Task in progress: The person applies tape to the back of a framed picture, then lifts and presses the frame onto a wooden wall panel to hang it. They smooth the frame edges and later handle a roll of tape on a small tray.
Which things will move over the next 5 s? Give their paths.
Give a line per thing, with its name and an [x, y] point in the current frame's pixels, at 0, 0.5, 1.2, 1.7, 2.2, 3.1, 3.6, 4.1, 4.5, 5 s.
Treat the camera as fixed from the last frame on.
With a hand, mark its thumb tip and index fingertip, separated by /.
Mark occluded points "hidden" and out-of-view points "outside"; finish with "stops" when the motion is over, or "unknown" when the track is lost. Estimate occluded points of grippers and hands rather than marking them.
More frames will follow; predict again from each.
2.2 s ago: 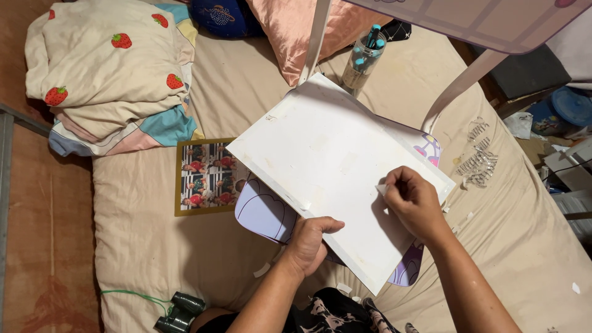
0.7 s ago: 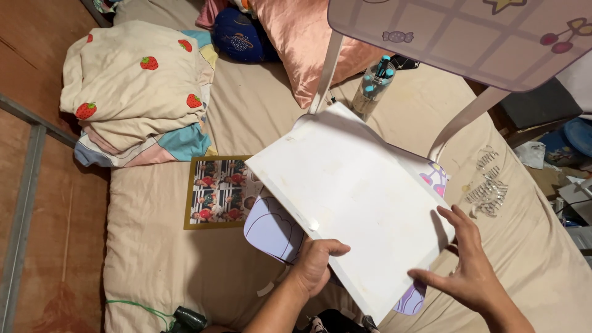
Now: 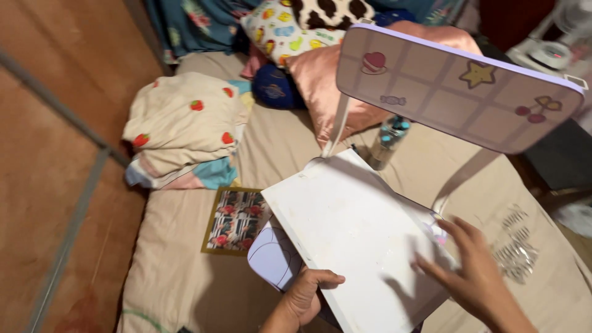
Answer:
gold-bordered purple portrait picture: [359, 240] [332, 227] [287, 223] outside hidden outside outside outside outside outside
left hand: [337, 278]/[339, 268] [289, 249]/[303, 227] [216, 272]/[242, 237] outside unknown
right hand: [414, 262]/[439, 221] [268, 255]/[287, 202] [288, 192]/[283, 175] outside outside unknown

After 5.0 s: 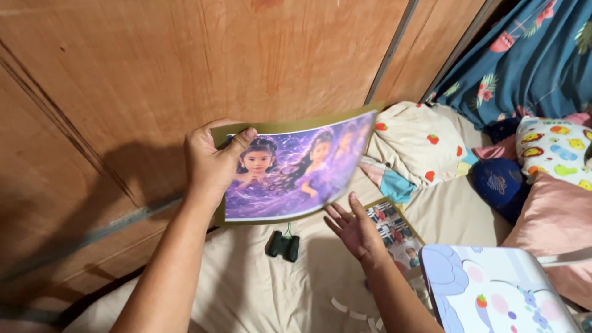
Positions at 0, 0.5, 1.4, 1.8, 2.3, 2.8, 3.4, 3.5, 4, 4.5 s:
gold-bordered purple portrait picture: [296, 168] [297, 171] [314, 148] [274, 130] [227, 113] [268, 97] [323, 59] [329, 49] [359, 30] [358, 13]
left hand: [255, 129]/[249, 134] [235, 133]/[232, 133] [247, 120]/[230, 98] [239, 105]/[236, 101] [147, 41]/[142, 55] [183, 41]/[181, 36] [247, 9]/[245, 5] [258, 3]/outside outside outside
right hand: [353, 198]/[346, 196] [342, 212]/[345, 212] [357, 189]/[364, 191] [338, 166]/[356, 153] [312, 130]/[318, 128] [357, 106]/[358, 107] [408, 47]/[405, 49] [406, 33]/[403, 35] [413, 12]/[411, 12] outside

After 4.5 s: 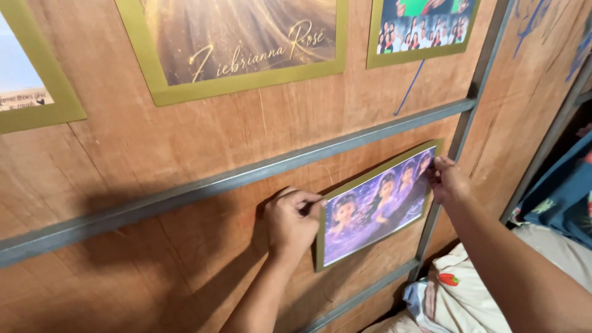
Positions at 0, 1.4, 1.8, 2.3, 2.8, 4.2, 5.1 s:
gold-bordered purple portrait picture: [381, 205] [392, 191] [392, 189] [391, 189] [390, 187] [387, 205] [386, 196]
left hand: [321, 200]/[319, 197] [338, 180]/[336, 178] [337, 177]/[337, 174] [336, 175]/[336, 172] [337, 172]/[335, 171] [340, 180]/[339, 178] [339, 185]/[337, 185]
right hand: [438, 155]/[434, 153] [447, 147]/[444, 145] [445, 146]/[442, 143] [443, 143]/[440, 145] [441, 144]/[441, 146] [388, 227]/[375, 233] [392, 217]/[386, 224]

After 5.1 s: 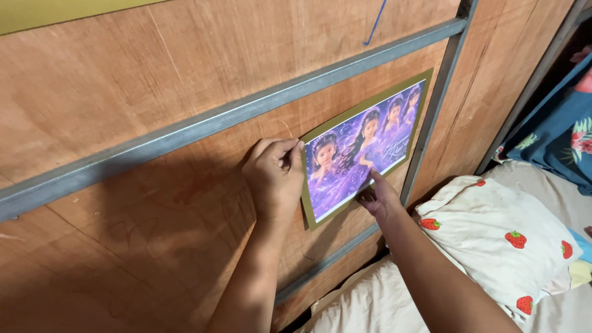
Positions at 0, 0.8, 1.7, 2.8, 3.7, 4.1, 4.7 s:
gold-bordered purple portrait picture: [364, 148] [366, 151] [368, 152] [365, 147] [361, 160] [347, 163] [346, 168]
left hand: [299, 144]/[296, 143] [298, 143]/[298, 144] [295, 143]/[296, 149] [299, 139]/[287, 148] [288, 162]/[287, 162] [302, 169]/[306, 156] [289, 198]/[297, 155]
right hand: [374, 169]/[367, 176] [373, 170]/[364, 177] [373, 172]/[369, 175] [422, 94]/[429, 71] [350, 165]/[351, 117] [277, 188]/[288, 159] [288, 237]/[308, 197]

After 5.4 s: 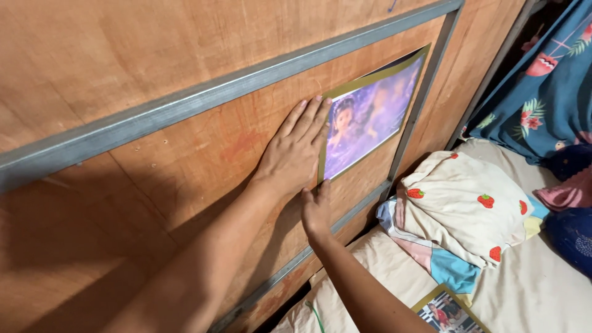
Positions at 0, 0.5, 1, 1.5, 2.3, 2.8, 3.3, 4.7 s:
left hand: [315, 150]/[323, 119] [335, 150]/[356, 124] [325, 151]/[346, 122] [316, 154]/[332, 136] [317, 152]/[326, 138] [320, 147]/[324, 138] [320, 150]/[325, 140] [324, 162]/[333, 145]
right hand: [306, 188]/[328, 178] [305, 210]/[316, 192] [332, 179]/[344, 169] [326, 179]/[341, 179] [399, 92]/[408, 87] [394, 104]/[403, 100] [393, 118]/[397, 118] [306, 216]/[327, 180]

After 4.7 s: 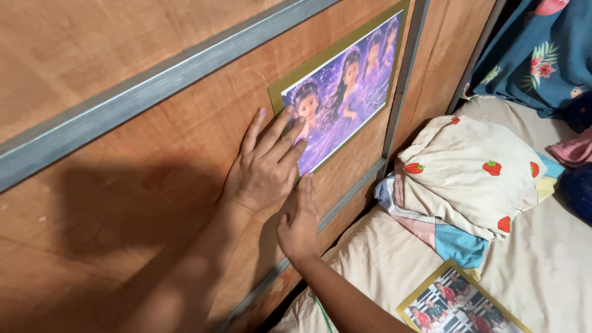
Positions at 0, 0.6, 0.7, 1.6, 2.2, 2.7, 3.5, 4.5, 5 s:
left hand: [292, 161]/[300, 141] [364, 130]/[384, 106] [355, 138]/[366, 120] [281, 222]/[286, 179] [286, 210]/[282, 199] [269, 165]/[274, 118] [271, 187]/[294, 152] [277, 205]/[294, 177] [280, 206]/[296, 174]
right hand: [288, 216]/[307, 174] [271, 238]/[272, 228] [272, 238]/[272, 230] [331, 139]/[354, 114] [305, 148]/[312, 114] [284, 188]/[292, 154] [298, 205]/[306, 175] [347, 154]/[355, 124] [369, 104]/[367, 90]

